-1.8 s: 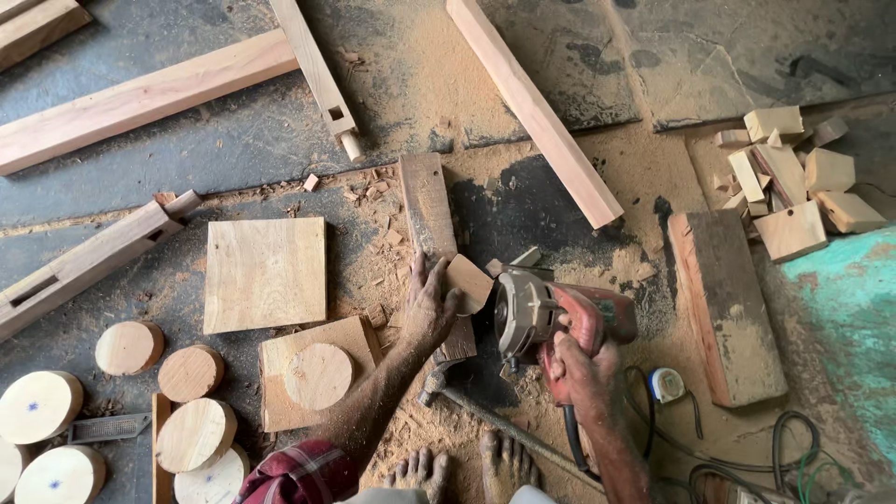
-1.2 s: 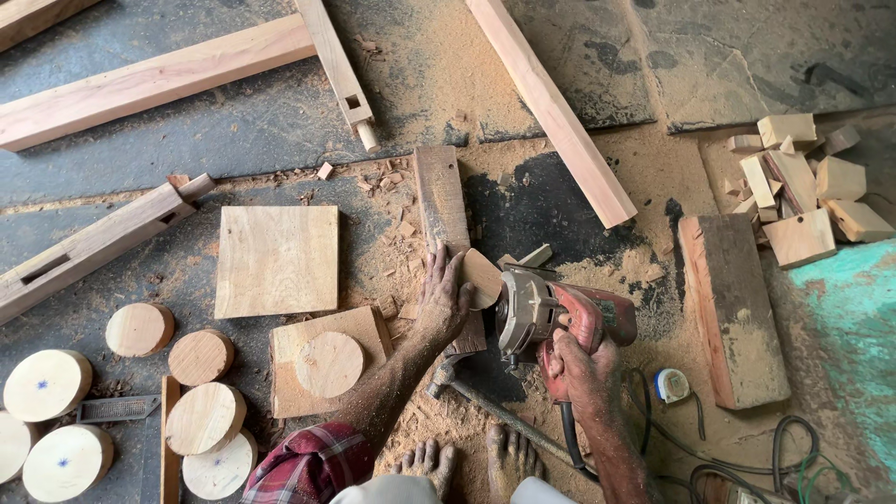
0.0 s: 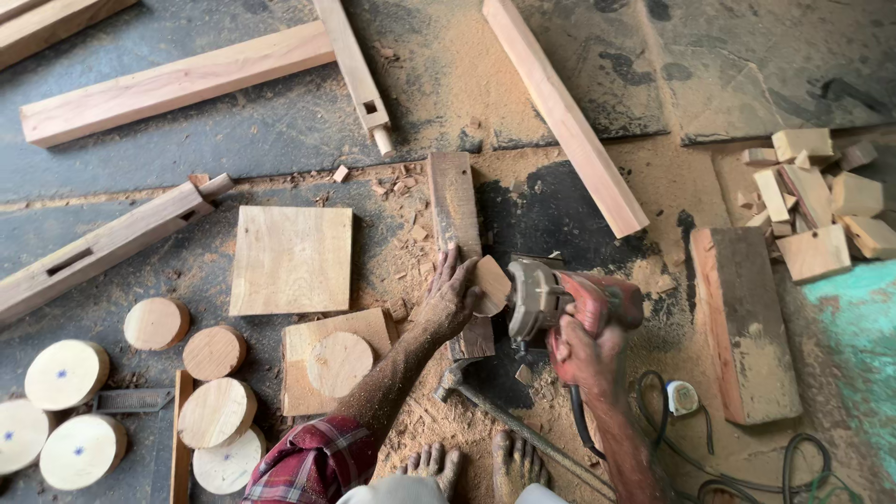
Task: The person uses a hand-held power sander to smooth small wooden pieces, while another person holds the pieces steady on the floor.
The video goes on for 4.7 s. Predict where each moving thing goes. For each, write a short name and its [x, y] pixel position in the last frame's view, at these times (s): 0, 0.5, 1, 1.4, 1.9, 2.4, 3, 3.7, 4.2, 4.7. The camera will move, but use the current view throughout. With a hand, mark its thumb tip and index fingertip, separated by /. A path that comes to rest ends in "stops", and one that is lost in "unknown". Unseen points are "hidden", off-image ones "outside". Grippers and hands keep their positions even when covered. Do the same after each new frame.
red hand-held power saw: [571, 304] [569, 313] [569, 308] [571, 308] [570, 298] [590, 320] [569, 316] [567, 312] [566, 299] [578, 291]
left hand: [477, 288]/[473, 256] [476, 283]/[469, 254] [477, 282]/[470, 254] [480, 284]/[474, 255] [475, 293]/[475, 263] [467, 286]/[447, 247] [473, 289]/[460, 254] [476, 288]/[464, 255] stops
right hand: [566, 322]/[565, 311] [568, 333]/[567, 318] [565, 327]/[565, 317] [567, 330]/[565, 319] [571, 318]/[570, 308] [595, 340]/[594, 322] [568, 337]/[563, 333] [564, 331]/[564, 321] [561, 317]/[562, 307] [574, 310]/[571, 302]

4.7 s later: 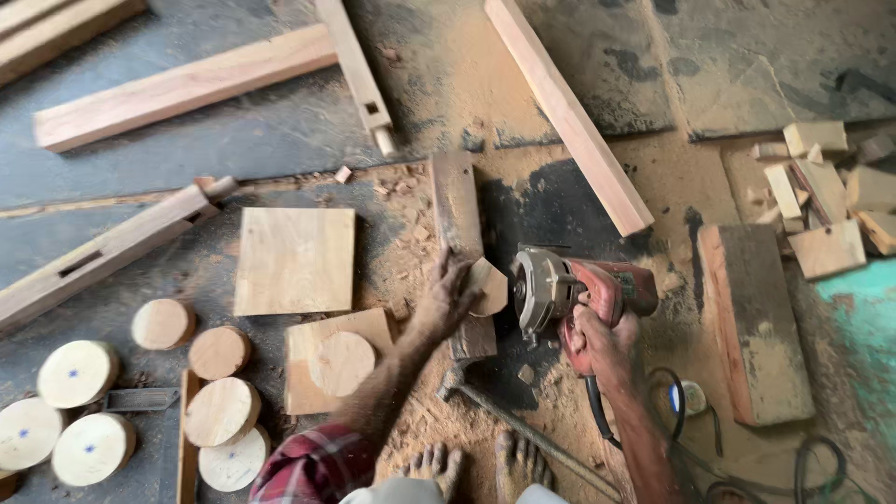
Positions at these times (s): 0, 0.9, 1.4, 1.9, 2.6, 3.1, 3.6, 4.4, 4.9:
red hand-held power saw: [582, 293] [571, 322] [572, 319] [585, 298] [582, 327] [578, 331] [579, 330] [575, 316] [575, 298]
right hand: [578, 312]/[575, 304] [568, 341]/[567, 324] [567, 337]/[567, 324] [583, 317]/[583, 307] [586, 347]/[584, 332] [577, 351]/[576, 339] [574, 351]/[574, 337] [573, 336]/[572, 325] [568, 308]/[565, 304]

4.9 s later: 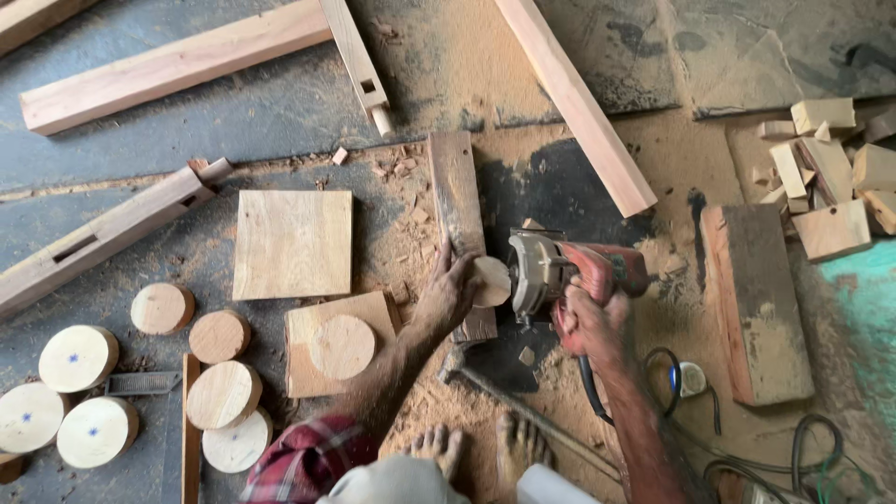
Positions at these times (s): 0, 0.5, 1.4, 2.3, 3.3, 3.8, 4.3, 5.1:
red hand-held power saw: [577, 279] [583, 310] [574, 304] [573, 304] [631, 307] [572, 314] [566, 316] [565, 308]
small wooden block being rounded: [487, 281] [486, 278] [486, 278] [484, 280] [537, 297] [468, 281] [476, 282] [479, 280]
left hand: [477, 279]/[474, 251] [482, 284]/[467, 249] [482, 283]/[466, 250] [482, 284]/[470, 249] [436, 282]/[418, 250] [469, 281]/[445, 252] [476, 282]/[454, 258] [478, 283]/[461, 252]
right hand: [569, 289]/[567, 285] [581, 327]/[580, 312] [572, 323]/[571, 312] [569, 320]/[572, 319] [523, 286]/[520, 274] [576, 337]/[575, 320] [562, 330]/[562, 324] [560, 321]/[558, 311]

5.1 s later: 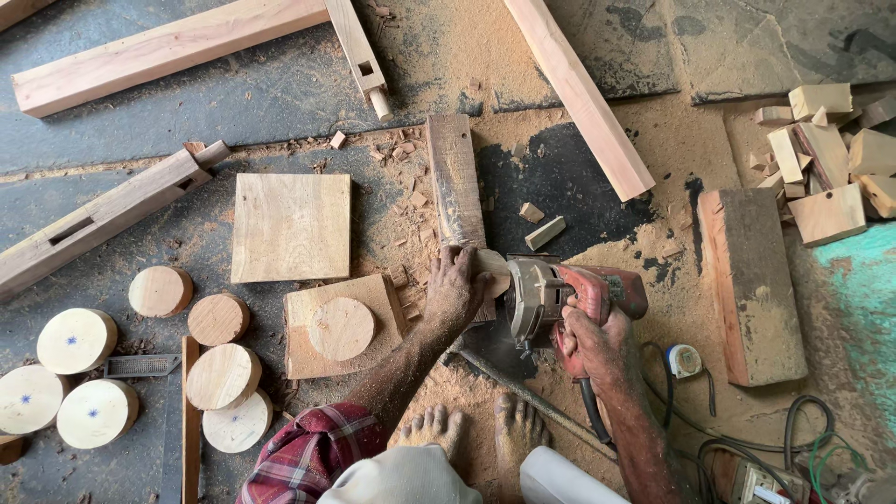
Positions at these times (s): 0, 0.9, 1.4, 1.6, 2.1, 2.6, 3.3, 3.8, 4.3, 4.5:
left hand: [486, 275]/[470, 245] [490, 282]/[478, 253] [479, 280]/[449, 258] [484, 277]/[453, 257] [488, 278]/[460, 258] [488, 275]/[462, 248] [486, 274]/[464, 246] [486, 279]/[472, 252] stops
right hand: [569, 313]/[567, 303] [570, 303]/[566, 304] [578, 330]/[577, 316] [570, 326]/[566, 328] [570, 322]/[569, 323] [569, 316]/[569, 307] [571, 317]/[570, 304] [566, 305]/[564, 299] [570, 310]/[569, 315] [568, 303]/[566, 308]

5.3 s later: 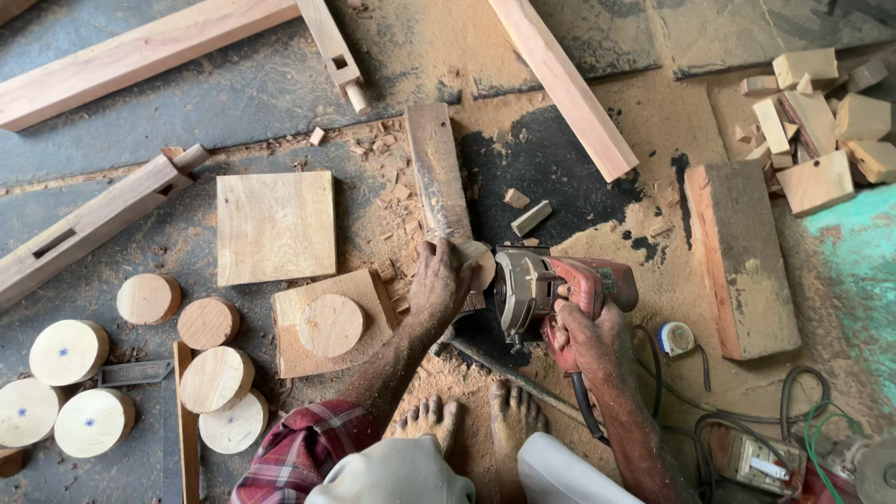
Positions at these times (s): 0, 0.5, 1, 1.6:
right hand: [561, 306]/[559, 310] [557, 299]/[558, 290] [569, 310]/[566, 311] [562, 307]/[560, 297]

